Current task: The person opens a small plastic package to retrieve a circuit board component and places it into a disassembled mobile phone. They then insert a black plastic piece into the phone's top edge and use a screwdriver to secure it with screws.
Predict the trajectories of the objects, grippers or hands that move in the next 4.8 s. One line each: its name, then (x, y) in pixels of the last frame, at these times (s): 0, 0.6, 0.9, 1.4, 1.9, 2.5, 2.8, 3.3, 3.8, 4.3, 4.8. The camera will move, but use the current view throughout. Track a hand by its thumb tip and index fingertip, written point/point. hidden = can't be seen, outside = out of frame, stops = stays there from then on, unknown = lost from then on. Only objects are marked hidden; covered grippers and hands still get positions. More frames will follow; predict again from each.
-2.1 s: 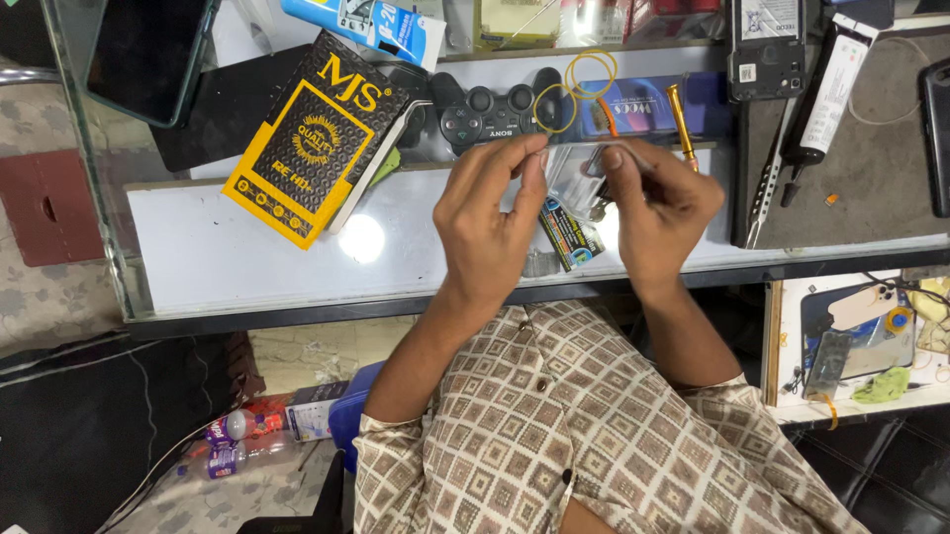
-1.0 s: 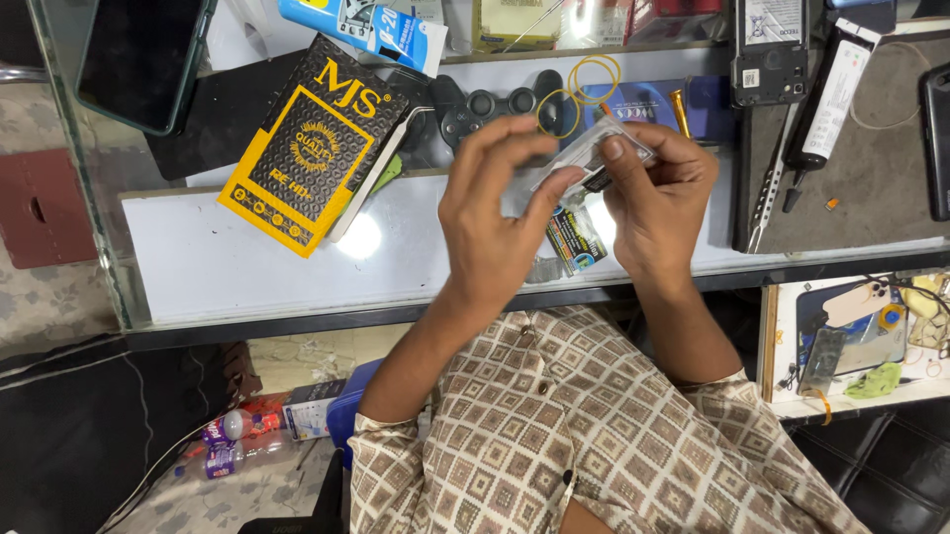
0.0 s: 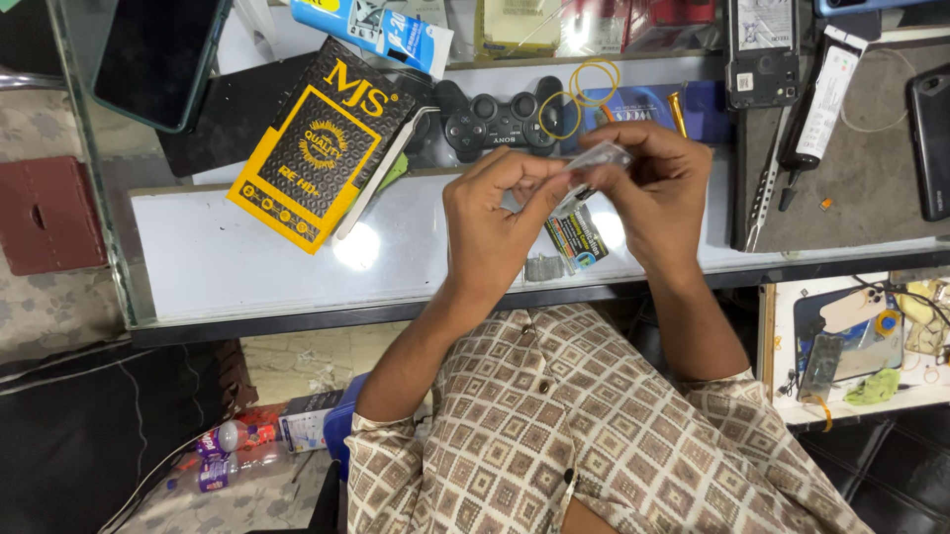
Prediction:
small clear plastic package: (588, 166) (664, 146) (701, 138) (580, 144) (499, 170) stops
yellow and black MS box: (324, 144) (324, 144) (324, 144) (324, 144) (324, 144) (363, 135) (503, 201) outside outside outside outside
blue and white glue tube: (374, 27) (374, 27) (374, 27) (374, 27) (374, 27) (374, 27) (374, 27) (374, 27) (374, 27) (374, 27) (359, 62)
left hand: (569, 177)/(560, 164) (540, 192)/(539, 184) (364, 101)/outside (572, 139)/(567, 116) (486, 188)/(466, 151) (406, 206)/(295, 113) (529, 263)/(459, 150) (417, 54)/outside outside (361, 99)/outside (335, 94)/(320, 30)
right hand: (589, 169)/(594, 145) (715, 101)/(719, 105) (748, 103)/(765, 91) (603, 124)/(618, 97) (618, 105)/(635, 62) (561, 228)/(573, 164) (560, 233)/(594, 142) (529, 266)/(557, 213) (532, 269)/(556, 229) (550, 243)/(549, 193) (468, 68)/(471, 56)

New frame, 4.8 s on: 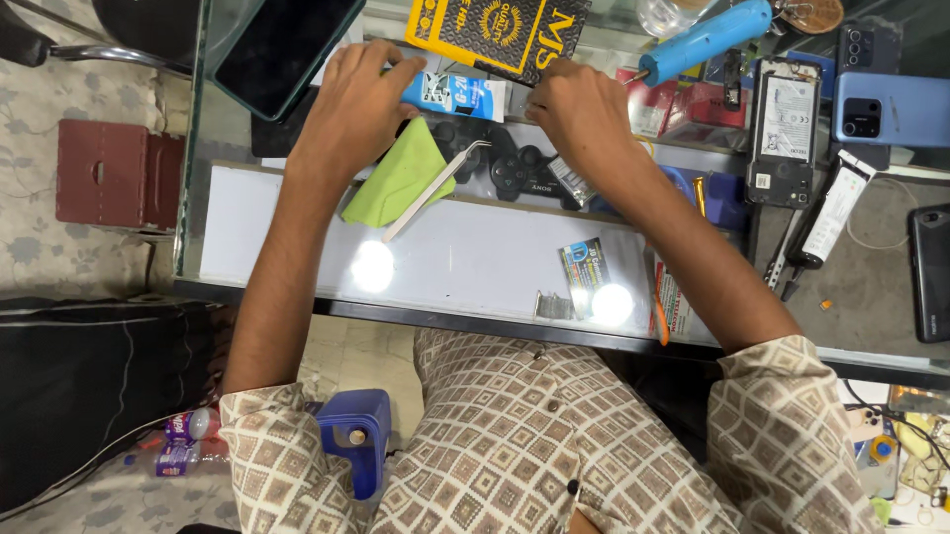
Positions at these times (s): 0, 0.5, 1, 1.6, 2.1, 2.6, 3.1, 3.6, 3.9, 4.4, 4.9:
disassembled phone with exposed battery: (784, 132) (784, 132) (784, 132) (784, 132) (784, 132) (784, 132) (791, 139) (806, 143) (788, 141) (635, 206) (612, 250)
left hand: (416, 115)/(420, 62) (445, 133)/(438, 44) (459, 156)/(449, 59) (612, 263)/(621, 245) (641, 305)/(656, 290) (543, 196)/(572, 174) (531, 127)/(539, 111) (534, 135)/(542, 105) (570, 129)/(570, 96) (620, 219)/(600, 162) (608, 267)/(598, 209)
right hand: (532, 114)/(537, 106) (537, 117)/(537, 114) (530, 133)/(538, 123) (626, 270)/(624, 260) (651, 313)/(657, 302) (732, 244)/(747, 223) (741, 158)/(805, 121) (771, 153)/(815, 137) (735, 199)/(819, 137) (604, 274)/(687, 177) (616, 292)/(628, 253)

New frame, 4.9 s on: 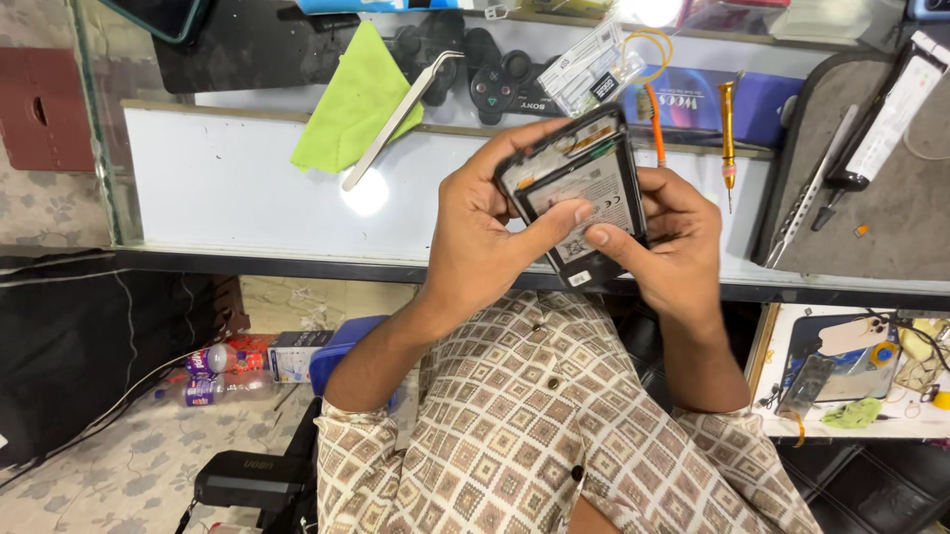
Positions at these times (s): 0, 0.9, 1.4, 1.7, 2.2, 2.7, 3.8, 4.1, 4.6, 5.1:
small clear plastic package: (589, 74) (589, 74) (589, 74) (589, 74) (589, 74) (592, 73) (643, 108) (615, 109) (619, 110) (629, 113)
disassembled phone with exposed battery: (577, 196) (570, 210) (578, 196) (587, 198) (486, 204) (480, 166) (500, 142) stops
left hand: (577, 210)/(566, 134) (581, 207)/(578, 157) (590, 194)/(588, 150) (590, 192)/(589, 145) (498, 178)/(484, 124) (516, 141)/(513, 70) (509, 132)/(500, 86) (600, 148)/(569, 51) (616, 202)/(629, 146) (587, 156)/(616, 122)
right hand: (591, 232)/(608, 183) (605, 174)/(625, 156) (614, 164)/(641, 142) (615, 222)/(685, 131) (619, 151)/(651, 84) (579, 107)/(613, 14) (678, 119)/(697, 121) (634, 124)/(661, 109) (644, 165)/(649, 118) (624, 170)/(640, 162)

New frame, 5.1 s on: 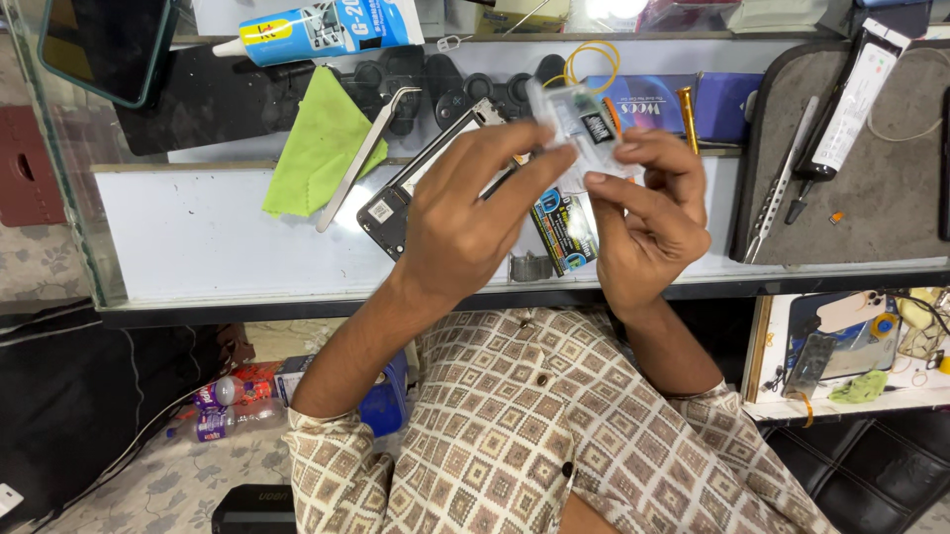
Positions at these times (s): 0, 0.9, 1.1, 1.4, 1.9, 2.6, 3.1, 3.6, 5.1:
small clear plastic package: (579, 132) (587, 157) (593, 160) (594, 168) (574, 152) (592, 147) (584, 148) (570, 144) hidden
disassembled phone with exposed battery: (430, 178) (430, 178) (430, 178) (430, 178) (430, 178) (430, 178) (430, 178) (430, 178) (467, 168)
left hand: (543, 177)/(564, 144) (543, 204)/(548, 182) (578, 215)/(555, 155) (564, 174)/(559, 159) (530, 131)/(518, 107) (561, 160)/(562, 131) (551, 155)/(574, 132) (574, 157)/(573, 136) (496, 211)/(436, 114)
right hand: (584, 184)/(597, 177) (584, 180)/(594, 148) (575, 193)/(596, 160) (581, 188)/(597, 167) (590, 168)/(596, 139) (625, 148)/(624, 127) (620, 158)/(631, 136) (618, 154)/(633, 145) (606, 141)/(595, 131)

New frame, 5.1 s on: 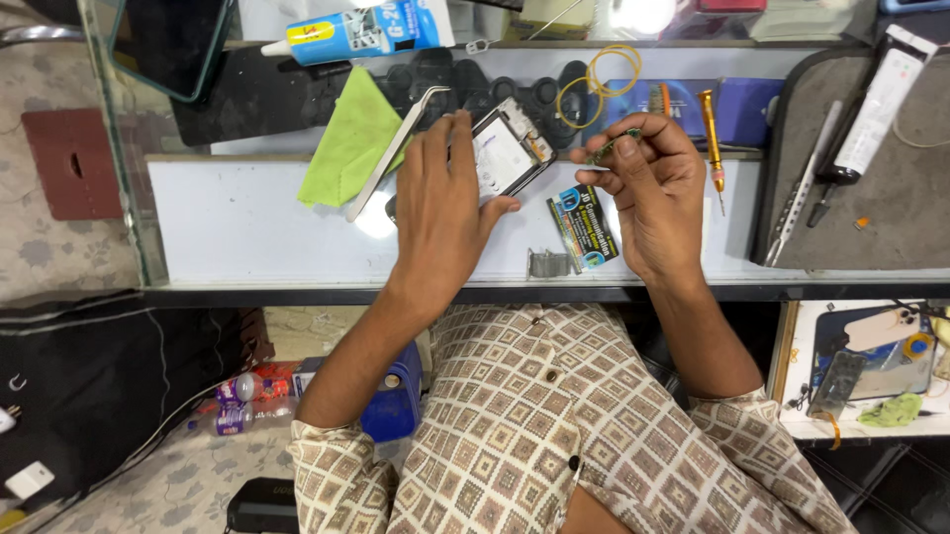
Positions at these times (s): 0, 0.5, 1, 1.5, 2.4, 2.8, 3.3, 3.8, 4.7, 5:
small green circuit board: (613, 147) (610, 167) (640, 152) (669, 136) (641, 159) (636, 163) (637, 185) (643, 158) (628, 171) (627, 176)
disassembled phone with exposed battery: (490, 160) (489, 167) (539, 194) (559, 194) (535, 192) (534, 190) (533, 192) (548, 198) (570, 203) (570, 205)
left hand: (516, 207)/(463, 110) (519, 203)/(478, 120) (559, 180)/(539, 130) (576, 181)/(555, 134) (551, 183)/(531, 134) (555, 183)/(533, 133) (555, 183)/(534, 133) (562, 196)/(544, 141) (578, 219)/(558, 152) (580, 222)/(559, 158)
right hand: (627, 139)/(616, 130) (614, 159)/(606, 132) (669, 160)/(681, 155) (694, 143)/(698, 140) (636, 170)/(716, 138) (633, 178)/(726, 132) (670, 188)/(677, 169) (665, 152)/(676, 135) (640, 165)/(660, 146) (642, 172)/(659, 154)

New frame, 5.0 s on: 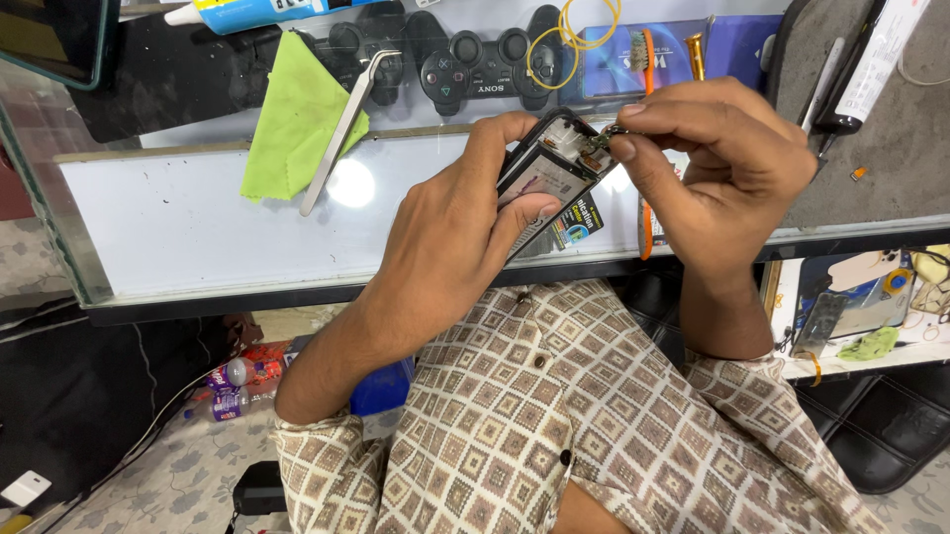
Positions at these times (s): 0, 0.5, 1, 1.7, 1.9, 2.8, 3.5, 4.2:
small green circuit board: (604, 138) (614, 146) (616, 150) (650, 156) (657, 141) (636, 134) (579, 109) (564, 91)
disassembled phone with exposed battery: (534, 188) (545, 193) (543, 193) (552, 191) (551, 191) (553, 186) (550, 177) (540, 173)
left hand: (553, 197)/(523, 124) (560, 200)/(530, 120) (563, 202)/(534, 121) (562, 200)/(530, 116) (563, 201)/(531, 116) (568, 194)/(537, 112) (566, 175)/(536, 103) (559, 142)/(522, 83)
right hand: (621, 132)/(639, 110) (640, 136)/(653, 114) (634, 148)/(660, 129) (663, 149)/(710, 155) (672, 142)/(694, 128) (650, 132)/(688, 111) (602, 111)/(605, 82) (585, 102)/(593, 69)

